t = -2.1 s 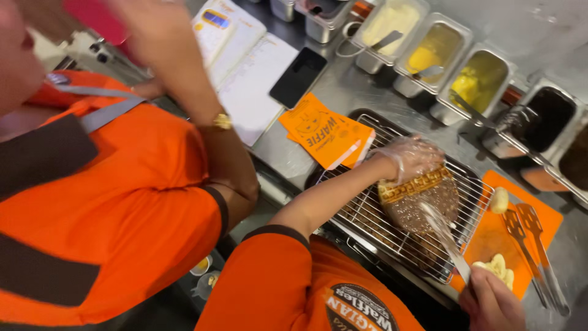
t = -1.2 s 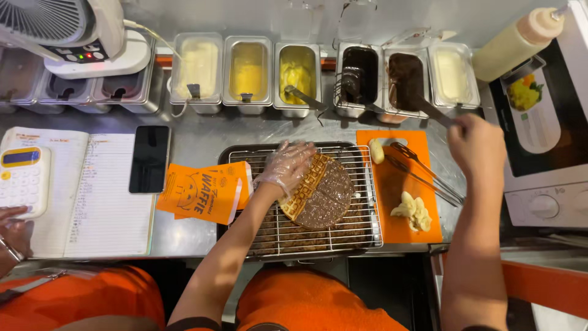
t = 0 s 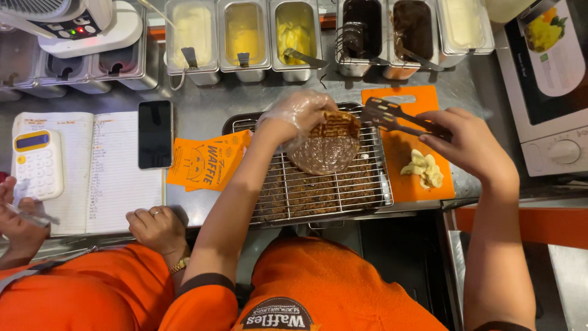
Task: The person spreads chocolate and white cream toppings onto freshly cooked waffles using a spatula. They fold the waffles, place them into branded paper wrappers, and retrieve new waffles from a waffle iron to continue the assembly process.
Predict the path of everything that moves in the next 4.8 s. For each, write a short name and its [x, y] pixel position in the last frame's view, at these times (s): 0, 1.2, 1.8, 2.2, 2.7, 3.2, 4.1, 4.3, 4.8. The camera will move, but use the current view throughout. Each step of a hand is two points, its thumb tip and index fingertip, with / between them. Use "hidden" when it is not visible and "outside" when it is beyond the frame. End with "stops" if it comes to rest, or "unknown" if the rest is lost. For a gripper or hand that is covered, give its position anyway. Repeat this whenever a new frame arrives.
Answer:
round waffle: [323, 141] [298, 154] [306, 162] [337, 177] [331, 167] [320, 161] [307, 51] [312, 37] [323, 92]
metal spatula with dark chocolate: [372, 59] [372, 59] [372, 59] [372, 59] [374, 57] [374, 28] [395, 39] [408, 19] [375, 82]
slotted metal tongs: [412, 120] [379, 189] [435, 114] stops
left hand: [326, 119]/[334, 114] [282, 151]/[298, 144] [285, 171]/[298, 159] [311, 154]/[334, 147] [302, 146]/[322, 139] [288, 145]/[305, 140] [270, 41]/[301, 32] [276, 17]/[311, 5] [286, 60]/[313, 60]
right hand: [420, 138]/[421, 119] [387, 214]/[386, 200] [444, 127]/[448, 108] [395, 97]/[397, 59] [387, 68]/[388, 60] [388, 30]/[389, 28] [434, 41]/[427, 47] [444, 25]/[438, 32] [419, 108]/[414, 96]

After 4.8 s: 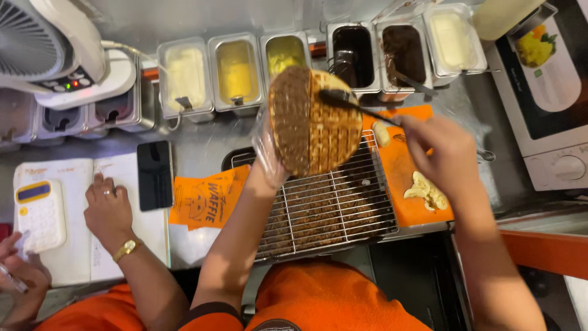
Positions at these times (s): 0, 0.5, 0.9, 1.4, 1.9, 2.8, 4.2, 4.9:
round waffle: [314, 120] [307, 177] [299, 178] [303, 179] [299, 179] stops
metal spatula with dark chocolate: [363, 110] [348, 191] [341, 191] [340, 173] [337, 178] [329, 201] [338, 182] [317, 206]
left hand: [274, 96]/[301, 91] [263, 130]/[290, 141] [318, 219]/[319, 207] [315, 223]/[320, 212] [313, 220]/[318, 211] [311, 219]/[316, 208] [309, 219]/[314, 211] [297, 220]/[299, 212]
right hand: [410, 133]/[403, 122] [381, 214]/[379, 198] [370, 209]/[366, 199] [365, 191]/[361, 181] [363, 199]/[360, 190] [359, 219]/[345, 204] [368, 208]/[357, 193] [357, 226]/[335, 209]

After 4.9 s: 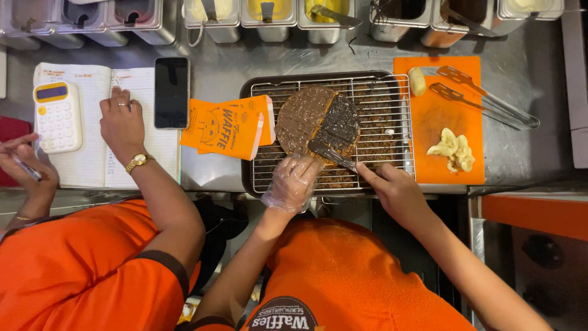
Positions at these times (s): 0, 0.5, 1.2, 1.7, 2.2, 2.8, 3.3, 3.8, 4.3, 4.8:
metal spatula with dark chocolate: [339, 159] [371, 159] [443, 52] [427, 5] [437, 4] [359, 156] [348, 166] [348, 169] [352, 170] [369, 166]
left hand: [315, 170]/[319, 162] [315, 174]/[320, 164] [317, 176]/[320, 162] [318, 174]/[321, 163] [318, 175]/[320, 164] [314, 174]/[317, 162] [310, 177]/[313, 173] [305, 172]/[309, 167] stops
right hand: [376, 186]/[358, 165] [409, 183]/[404, 178] [477, 74]/[477, 82] outside outside/[480, 4] [391, 182]/[385, 168] [378, 189]/[368, 176] [377, 190]/[365, 174] [383, 201]/[373, 183] [395, 201]/[387, 182]

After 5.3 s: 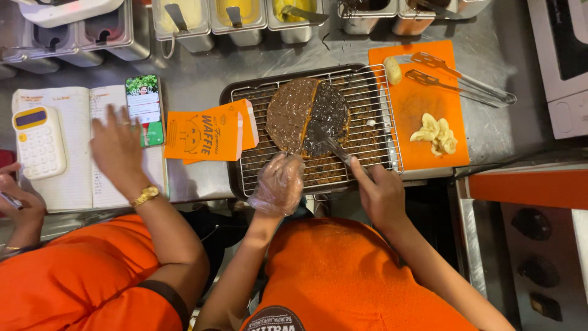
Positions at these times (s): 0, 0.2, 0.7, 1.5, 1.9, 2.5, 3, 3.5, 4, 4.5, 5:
round waffle: [308, 117] [308, 117] [308, 117] [308, 117] [308, 117] [308, 117] [319, 124] [330, 125] [332, 131] [327, 125] [306, 141]
metal spatula with dark chocolate: [342, 154] [350, 145] [359, 149] [336, 130] [325, 166] [367, 157] [368, 157] [379, 156] [388, 5] [359, 20] hidden
left hand: [296, 172]/[299, 161] [298, 173]/[298, 161] [297, 171]/[298, 158] [296, 176]/[296, 161] [290, 172]/[292, 165] [266, 135]/[259, 126] [258, 90]/[279, 88] [338, 119]/[329, 94] [353, 125]/[334, 84] [346, 124]/[333, 92] [297, 165]/[336, 170]
right hand: [362, 180]/[351, 159] [371, 172]/[360, 153] [381, 183]/[375, 165] [369, 155]/[355, 138] [363, 187]/[345, 171] [408, 187]/[392, 168] [403, 189]/[392, 171] [410, 190]/[404, 171] [428, 39]/[422, 29] [397, 58]/[395, 22] [362, 163]/[348, 151]

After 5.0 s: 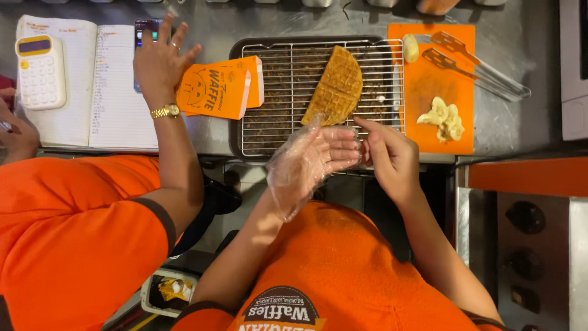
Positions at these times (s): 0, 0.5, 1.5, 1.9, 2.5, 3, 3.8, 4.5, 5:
slotted metal tongs: [475, 67] [475, 67] [475, 67] [475, 67] [475, 67] [475, 67] [475, 67] [445, 97] [430, 106]
orange paper waffle wrapper: [212, 91] [212, 91] [212, 91] [212, 91] [212, 91] [212, 91] [212, 91] [188, 132] [187, 138]
orange paper waffle wrapper: [238, 74] [238, 74] [238, 74] [238, 74] [238, 74] [238, 74] [238, 74] [238, 74] [226, 116]
left hand: [309, 125]/[347, 136] [321, 183]/[348, 177] [278, 205]/[320, 199] [260, 187]/[299, 181] [270, 186]/[292, 180] [315, 214]/[324, 201] [278, 203]/[286, 195] [196, 148]/[189, 148] [197, 154]/[187, 135]
right hand: [372, 134]/[360, 123] [361, 178]/[364, 177] [360, 205]/[361, 207] [374, 209]/[367, 197] [345, 222]/[345, 220] [339, 193]/[341, 199] [318, 222]/[313, 204] [460, 116]/[466, 100] [452, 122]/[456, 114]

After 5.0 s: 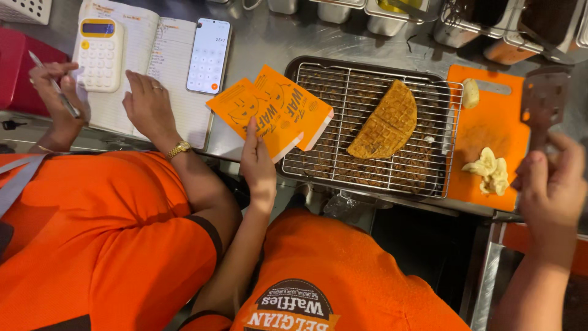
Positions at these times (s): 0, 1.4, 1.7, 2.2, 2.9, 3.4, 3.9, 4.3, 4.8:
round waffle: [386, 122] [386, 122] [386, 122] [386, 122] [386, 122] [386, 122] [384, 121] [387, 136] [382, 129]
slotted metal tongs: [539, 138] [403, 225] [391, 238] [393, 241] [436, 210] [417, 211] [407, 154] [405, 164] [399, 150]
orange paper waffle wrapper: [254, 121] [398, 128] [379, 185] [444, 188] [354, 138] [344, 139] [334, 141] [298, 132] [279, 116]
orange paper waffle wrapper: [294, 107] [306, 105] stops
left hand: [259, 139]/[252, 118] [370, 171]/[378, 163] [306, 192]/[321, 135] [327, 182]/[340, 112] [261, 124]/[251, 88] [272, 126]/[263, 96] [270, 122]/[264, 92] [247, 117]/[244, 90] [228, 113]/[221, 75]
right hand: [533, 156]/[538, 149] [398, 215]/[394, 204] [377, 237]/[367, 226] [385, 239]/[369, 230] [432, 229]/[424, 224] [415, 224]/[405, 222] [403, 179]/[401, 178] [408, 188]/[422, 169] [411, 169]/[415, 161]

